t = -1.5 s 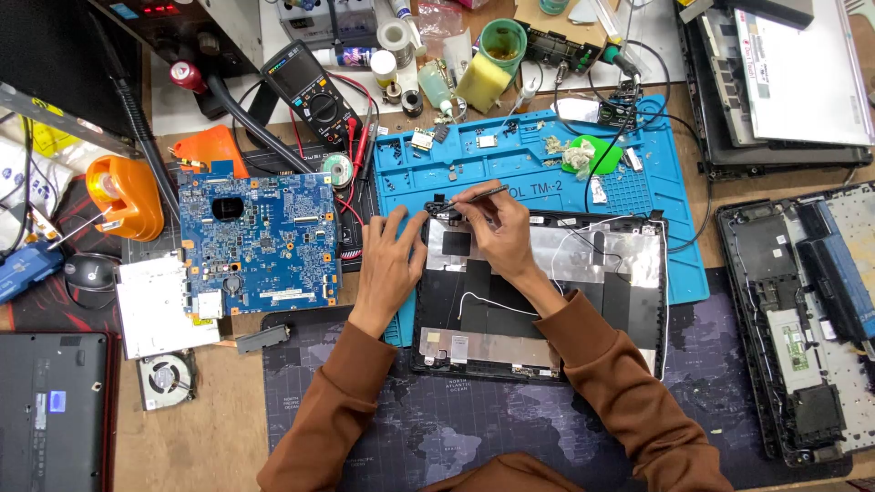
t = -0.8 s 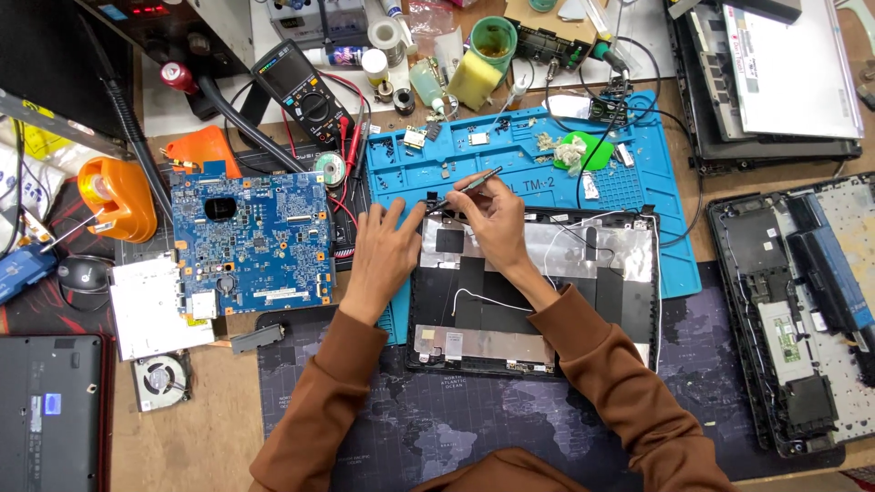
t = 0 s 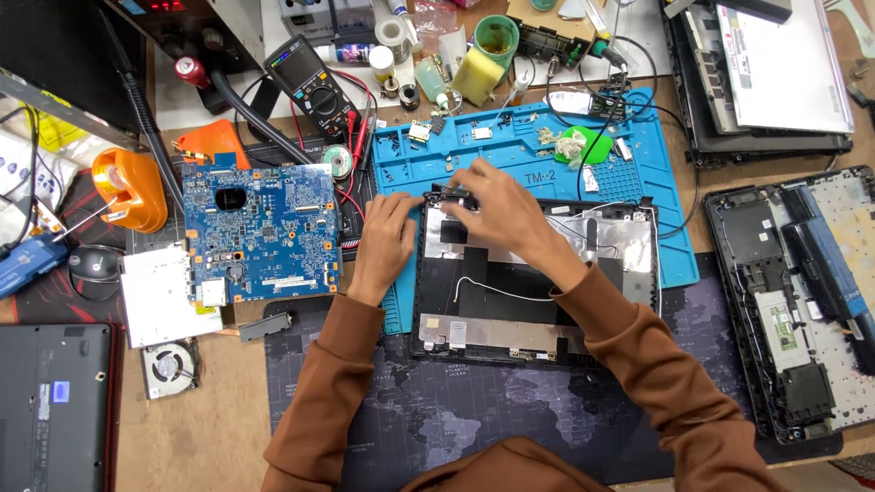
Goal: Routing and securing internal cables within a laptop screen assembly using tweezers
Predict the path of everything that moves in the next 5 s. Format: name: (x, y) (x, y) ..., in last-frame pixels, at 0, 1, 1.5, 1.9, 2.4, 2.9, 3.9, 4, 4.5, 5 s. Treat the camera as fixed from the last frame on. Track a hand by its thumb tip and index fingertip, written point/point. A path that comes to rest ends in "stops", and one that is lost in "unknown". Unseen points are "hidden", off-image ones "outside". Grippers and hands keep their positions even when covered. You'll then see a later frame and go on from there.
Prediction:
metal tweezers: (458, 193) (456, 176) (470, 176) (467, 174) (458, 181) (456, 184) (464, 165) (464, 165) (466, 163) (493, 160)
left hand: (404, 214)/(425, 204) (409, 214)/(427, 199) (422, 220)/(437, 201) (434, 209)/(437, 203) (428, 225)/(430, 224) (420, 217)/(432, 203) (413, 213)/(431, 203) (421, 206)/(426, 190) (436, 194)/(432, 185) (435, 195)/(435, 185)
right hand: (451, 211)/(451, 191) (458, 189)/(454, 180) (469, 190)/(465, 180) (463, 192)/(461, 178) (458, 190)/(452, 183) (456, 194)/(454, 184) (465, 179)/(462, 174) (460, 177)/(458, 173) (467, 173)/(468, 171) (485, 162)/(481, 156)

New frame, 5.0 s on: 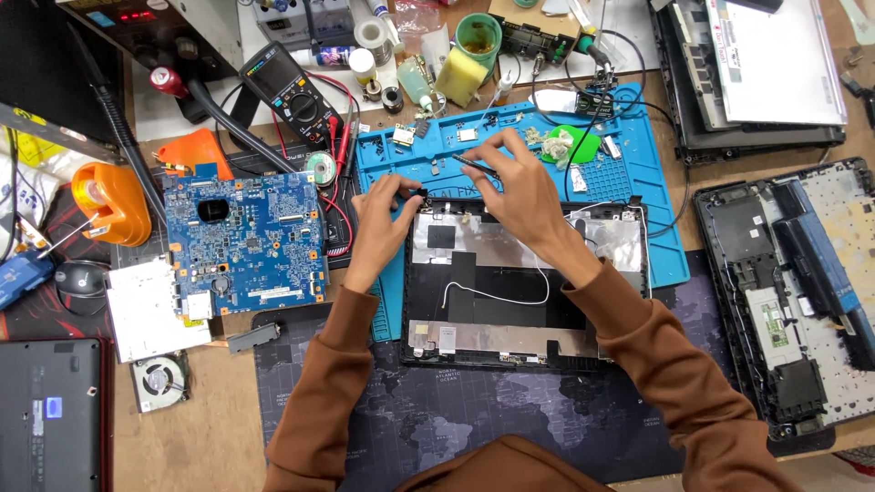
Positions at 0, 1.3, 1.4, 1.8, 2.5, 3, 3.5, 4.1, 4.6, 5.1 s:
black laptop screen cover with foil and wires: (526, 283) (528, 284) (528, 285) (528, 284) (529, 282) (527, 278) (529, 278) (515, 246) (475, 243) (488, 281)
metal tweezers: (477, 165) (520, 214) (518, 216) (511, 223) (584, 236) (666, 241) (671, 217) (699, 223) (620, 216) (564, 201)
left hand: (421, 200)/(421, 190) (424, 217)/(416, 179) (424, 219)/(415, 177) (425, 218)/(417, 176) (515, 224)/(517, 205) (545, 216)/(530, 196) (547, 196)/(531, 211) (414, 186)/(427, 206) (368, 234)/(381, 251) (404, 312)/(403, 308)
right hand: (469, 168)/(465, 161) (512, 218)/(507, 207) (512, 227)/(507, 214) (506, 233)/(499, 218) (568, 237)/(562, 224) (639, 243)/(650, 232) (643, 224)/(651, 217) (706, 201)/(664, 209) (587, 220)/(590, 214) (550, 208)/(545, 205)

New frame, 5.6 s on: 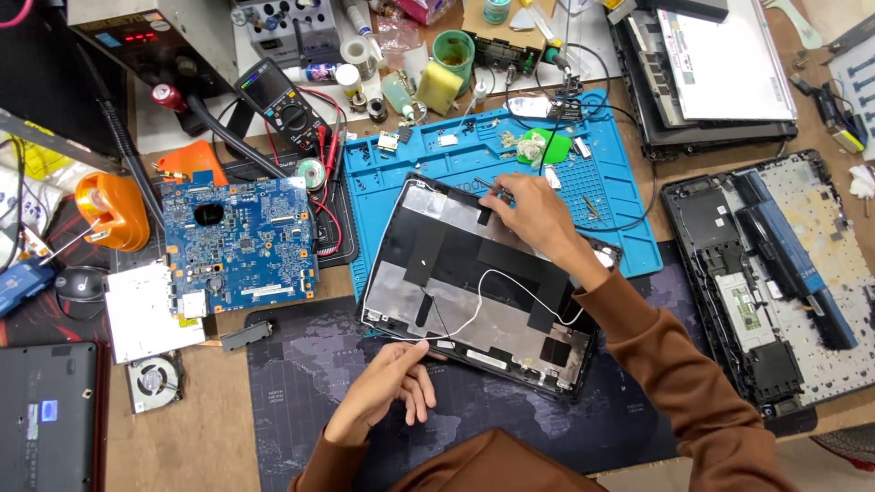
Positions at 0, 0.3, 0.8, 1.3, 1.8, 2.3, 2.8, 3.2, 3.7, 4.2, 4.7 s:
metal tweezers: (495, 190) (489, 202) (457, 161) (445, 239) (441, 240) stops
left hand: (431, 341)/(448, 363) (439, 374)/(444, 416) (401, 230)/(395, 227) (405, 209)/(404, 207) (408, 202)/(405, 203) (401, 207)/(407, 206) (398, 222)/(394, 226) (396, 210)/(398, 209) (395, 214)/(397, 208) stops
right hand: (482, 200)/(494, 205) (475, 214)/(490, 219) (466, 176)/(447, 163) (448, 223)/(434, 211) (441, 220)/(429, 212) (440, 221)/(427, 207) (437, 221)/(423, 206) (436, 223)/(419, 203) (432, 224)/(410, 199) stops

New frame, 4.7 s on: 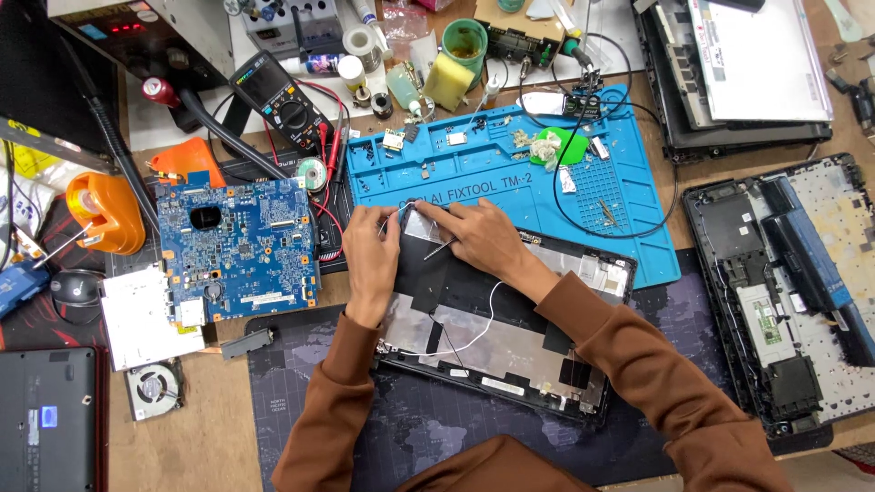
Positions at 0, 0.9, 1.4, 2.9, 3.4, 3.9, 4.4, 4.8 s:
black laptop screen cover with foil and wires: (502, 312) (502, 312) (504, 314) (484, 302) (444, 338) stops
metal tweezers: (442, 247) (442, 247) (440, 247) (477, 193) (512, 248) (512, 248) (503, 255) (500, 255)
left hand: (395, 217)/(398, 213) (408, 216)/(408, 217) (408, 240)/(412, 235) (411, 236)/(390, 217) (439, 231)/(438, 212) (461, 216)/(461, 210) (460, 219)/(461, 222) (468, 210)/(467, 211)
right hand: (437, 224)/(418, 204) (438, 230)/(416, 204) (439, 224)/(413, 202) (458, 206)/(478, 190) (501, 258)/(519, 252) (506, 222)/(495, 212) (496, 227)/(489, 219) (493, 226)/(486, 220)

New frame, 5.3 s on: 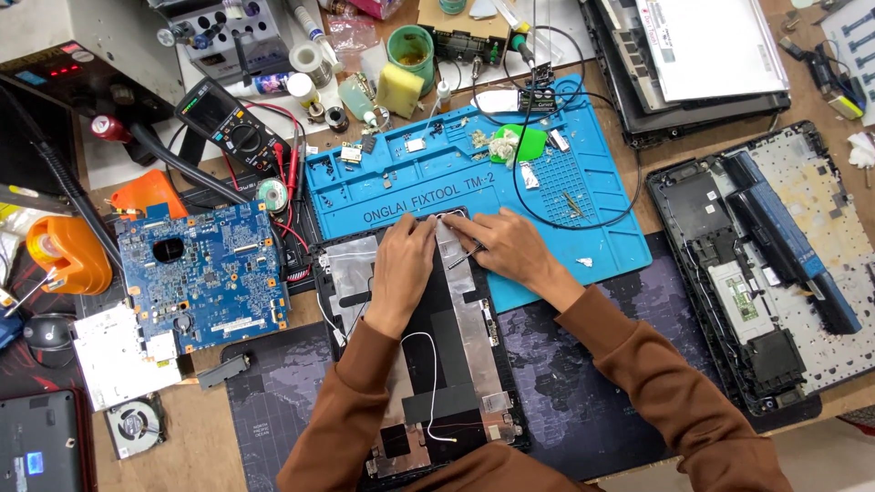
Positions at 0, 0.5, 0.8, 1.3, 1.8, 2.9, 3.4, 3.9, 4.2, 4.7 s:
metal tweezers: (466, 257) (464, 258) (466, 258) (466, 257) (466, 259) (432, 265) (430, 265) (429, 265) (425, 261) (414, 265)
left hand: (430, 232)/(433, 229) (427, 230)/(431, 228) (420, 220)/(422, 220) (406, 221)/(404, 226) (401, 231)/(400, 237) (396, 231)/(392, 235) (375, 241)/(378, 239) (374, 237)/(374, 239) (375, 239)/(373, 241) (369, 244)/(364, 247)
right hand: (457, 231)/(448, 225) (455, 231)/(446, 225) (454, 231)/(445, 224) (456, 231)/(444, 222) (455, 233)/(442, 225) (429, 243)/(410, 228) (430, 243)/(401, 228) (430, 246)/(397, 228) (435, 243)/(395, 224) (421, 241)/(387, 234)

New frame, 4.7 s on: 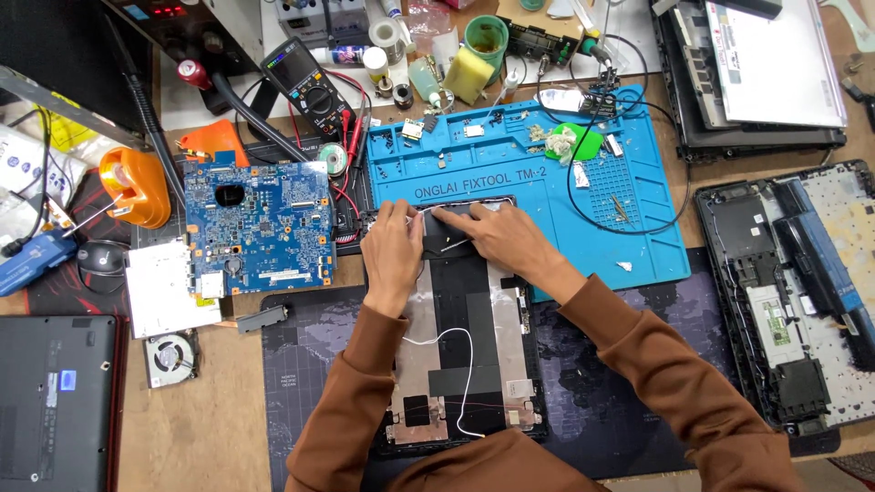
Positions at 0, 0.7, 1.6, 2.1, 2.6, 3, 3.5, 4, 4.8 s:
black laptop screen cover with foil and wires: (455, 325) (457, 324) (454, 324) (450, 321) (455, 299) (435, 322) stops
metal tweezers: (458, 243) (455, 241) (454, 238) (461, 216) (514, 207) (534, 249) (532, 231) (519, 257) (511, 255)
left hand: (417, 217)/(412, 219) (419, 212)/(414, 215) (367, 245)/(366, 230) (384, 262)/(360, 233) (424, 217)/(404, 183) (443, 233)/(433, 195) (462, 208)/(461, 188) (478, 203)/(473, 196) (478, 198)/(476, 202)
right hand: (469, 221)/(437, 210) (468, 221)/(432, 210) (466, 228)/(428, 208) (451, 212)/(450, 199) (509, 213)/(519, 204) (521, 251)/(536, 249) (527, 207)/(518, 202) (514, 233)/(503, 226) (507, 232)/(494, 223)

